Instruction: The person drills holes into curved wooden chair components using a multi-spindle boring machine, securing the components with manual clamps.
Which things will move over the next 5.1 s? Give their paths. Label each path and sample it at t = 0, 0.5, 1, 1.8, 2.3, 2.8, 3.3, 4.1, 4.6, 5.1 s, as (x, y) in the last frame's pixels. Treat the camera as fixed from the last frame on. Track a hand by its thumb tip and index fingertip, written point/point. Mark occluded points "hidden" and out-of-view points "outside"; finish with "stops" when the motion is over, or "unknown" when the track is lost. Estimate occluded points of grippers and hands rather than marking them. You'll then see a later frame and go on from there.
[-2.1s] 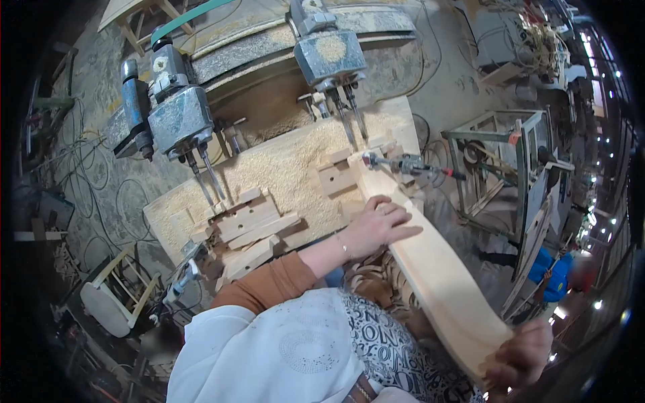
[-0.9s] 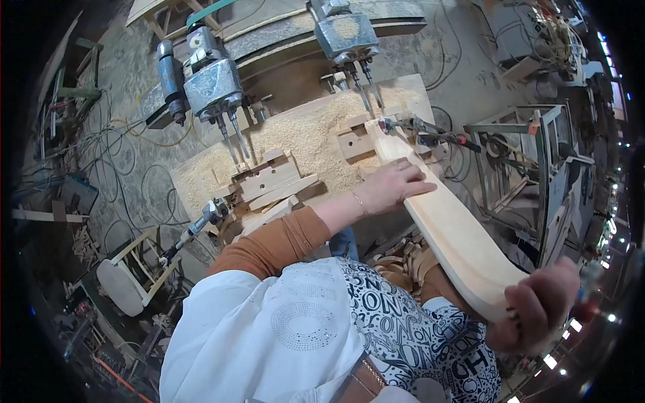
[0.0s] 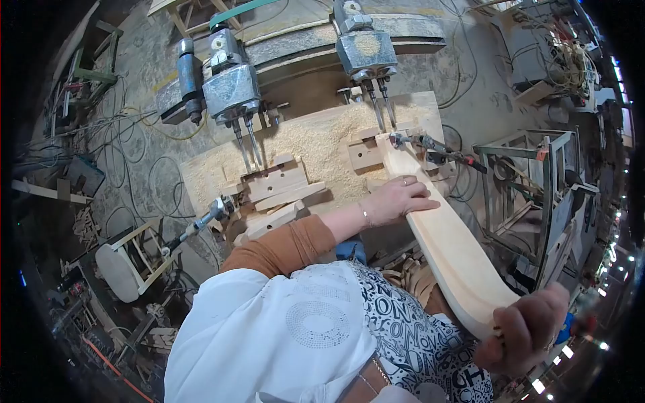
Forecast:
curved wooden chair backrest: (450, 249) (450, 254) (449, 257) (443, 258) (445, 258) (439, 258) (449, 269) (450, 269) (491, 283) (447, 262)
left hand: (411, 215)/(438, 204) (410, 216)/(437, 206) (412, 216)/(437, 208) (413, 221)/(436, 210) (408, 217)/(439, 209) (414, 217)/(437, 207) (414, 232)/(440, 225) (416, 231)/(442, 226) (424, 279)/(458, 250) (332, 311)/(317, 241)
right hand: (484, 341)/(504, 313) (479, 347)/(498, 319) (478, 347)/(495, 320) (481, 347)/(501, 316) (483, 342)/(501, 318) (487, 345)/(503, 321) (512, 197)/(520, 177) (513, 258)/(506, 217) (583, 305)/(594, 262) (582, 235)/(601, 181)

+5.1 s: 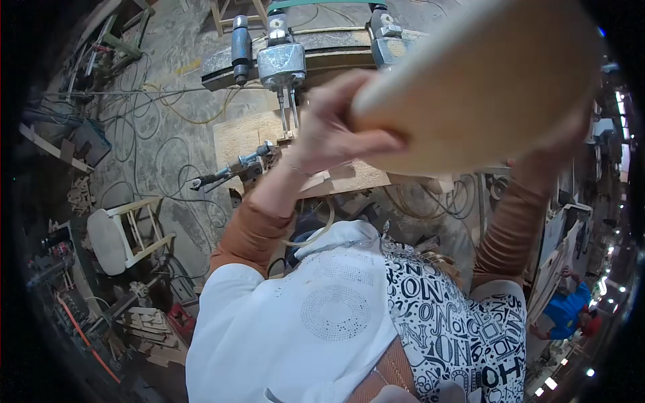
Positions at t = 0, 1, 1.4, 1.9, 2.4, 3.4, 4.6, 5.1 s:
curved wooden chair backrest: (474, 101) (93, 279) (102, 275) (102, 262) (105, 262) (108, 264) (145, 259) (175, 258)
thin wooden stick: hidden hidden hidden (301, 154) hidden hidden (253, 214) (259, 213)
left hand: (401, 148)/(396, 84) (105, 255)/(98, 240) (116, 251)/(110, 238) (121, 238)/(117, 228) (123, 245)/(118, 232) (127, 239)/(123, 227) (157, 239)/(151, 228) (177, 240)/(177, 227)
right hand: (549, 98)/(548, 69) (300, 170)/(300, 170) (343, 161)/(328, 147) (325, 154)/(322, 148) (316, 162)/(305, 161) (332, 160)/(332, 157) (264, 212)/(258, 211) (260, 201)/(267, 209)

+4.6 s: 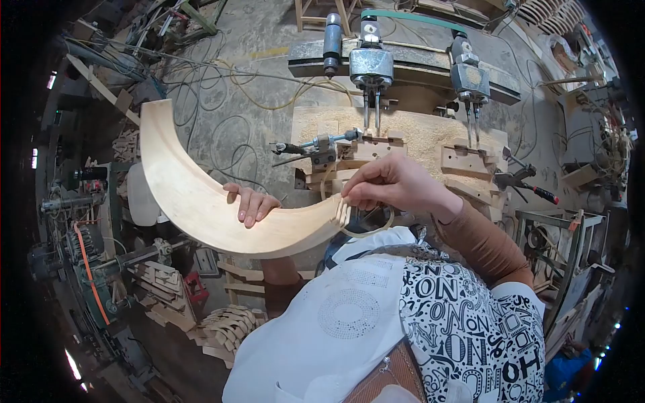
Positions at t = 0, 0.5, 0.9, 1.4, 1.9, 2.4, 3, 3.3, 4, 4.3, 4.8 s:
curved wooden chair backrest: (207, 214) (235, 222) (234, 227) (243, 230) (231, 219) (232, 226) (206, 209) (302, 147) (526, 241) (520, 234) (517, 233)
thin wooden stick: (341, 196) (339, 201) (335, 204) (330, 207) (387, 171) (373, 170) (398, 162) (403, 162) (414, 163) stops
left hand: (225, 199)/(225, 185) (240, 206)/(246, 193) (237, 215)/(246, 201) (244, 221)/(253, 214) (235, 210)/(244, 199) (238, 212)/(244, 202) (229, 201)/(242, 190) (318, 166)/(342, 143) (491, 228)/(513, 218) (490, 217)/(510, 208) (486, 215)/(509, 207)
right hand: (355, 196)/(346, 195) (346, 187)/(349, 197) (343, 186)/(349, 200) (339, 189)/(344, 202) (400, 167)/(401, 165) (381, 167)/(381, 165) (413, 163)/(410, 159) (503, 163)/(486, 137) (578, 279)/(578, 246) (566, 272)/(571, 244) (559, 273)/(560, 250)

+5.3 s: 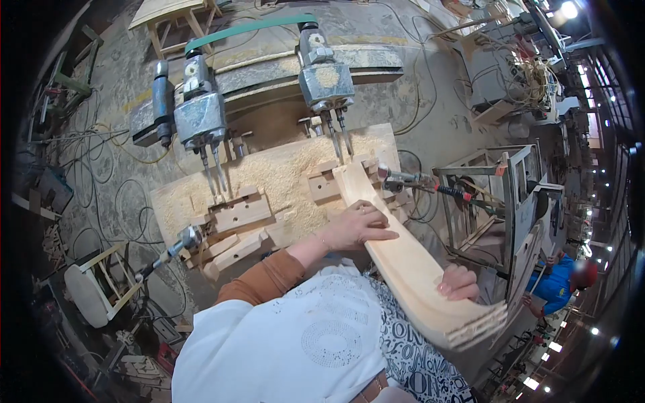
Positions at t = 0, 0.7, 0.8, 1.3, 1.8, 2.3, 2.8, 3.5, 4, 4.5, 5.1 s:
curved wooden chair backrest: (408, 267) (406, 261) (408, 268) (401, 265) (397, 264) (400, 264) (408, 257) (421, 277) (420, 268) (414, 280) (413, 279)
red-handled toggle clamp: (423, 183) (423, 183) (423, 183) (405, 180) (393, 179) (397, 181) (406, 179) stops
left hand: (373, 240)/(397, 234) (373, 232)/(395, 230) (372, 232)/(391, 229) (375, 236)/(389, 226) (376, 235)/(389, 224) (382, 242)/(391, 227) (369, 236)/(386, 225) (376, 248)/(405, 239) stops
right hand: (470, 311)/(450, 297) (478, 297)/(451, 298) (463, 281)/(453, 277) (439, 199)/(444, 191) (421, 195)/(409, 179) (421, 195)/(415, 176) (485, 376)/(495, 310) (434, 343)/(453, 317) (450, 320)/(452, 309) (436, 342)/(454, 330) (442, 340)/(454, 331)

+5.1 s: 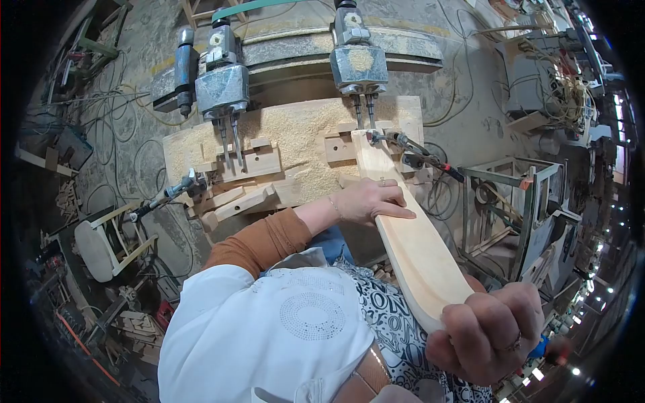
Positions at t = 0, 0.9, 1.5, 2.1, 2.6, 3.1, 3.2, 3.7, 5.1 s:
curved wooden chair backrest: (418, 254) (412, 230) (415, 214) (359, 318) (337, 325) (307, 346) (301, 345) (321, 352) (432, 343)
left hand: (384, 225)/(415, 218) (382, 231)/(408, 217) (387, 230)/(405, 220) (348, 319)/(377, 333) (354, 333)/(355, 342) (313, 347)/(327, 354) (310, 333)/(325, 337) (298, 288)/(311, 276) (392, 291)/(399, 280)
right hand: (440, 326)/(457, 317) (472, 191)/(479, 169) (481, 188)/(479, 167) (418, 340)/(416, 315) (319, 400)/(323, 381) (278, 374)/(281, 368) (274, 369)/(278, 366) (292, 374)/(292, 372) (417, 364)/(416, 361)

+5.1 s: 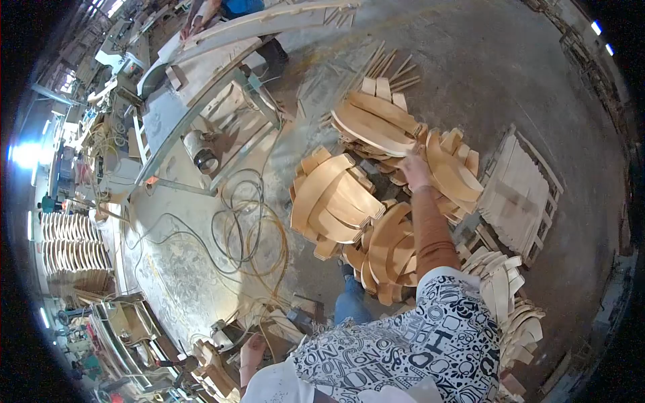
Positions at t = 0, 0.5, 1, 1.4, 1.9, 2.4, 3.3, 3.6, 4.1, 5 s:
curved wooden chair backrest: (447, 174) (447, 174) (447, 174) (447, 174) (447, 174) (447, 174) (448, 176) (449, 178) (437, 199) (442, 195)
left hand: (266, 345)/(259, 335) (276, 351)/(270, 342) (291, 333)/(294, 331) (295, 315)/(297, 314) (298, 301)/(299, 300) (292, 300)/(292, 299) (295, 298)/(293, 296) (293, 299)/(291, 297) (283, 298)/(282, 296) (274, 298)/(273, 294)
right hand: (405, 156)/(404, 155) (365, 221)/(365, 220) (398, 152)/(407, 145) (407, 141)/(413, 139) (414, 137)/(409, 138) (409, 146)/(407, 147) (469, 192)/(470, 197) (471, 194)/(473, 198) (464, 215)/(468, 216) (468, 209)/(477, 208)

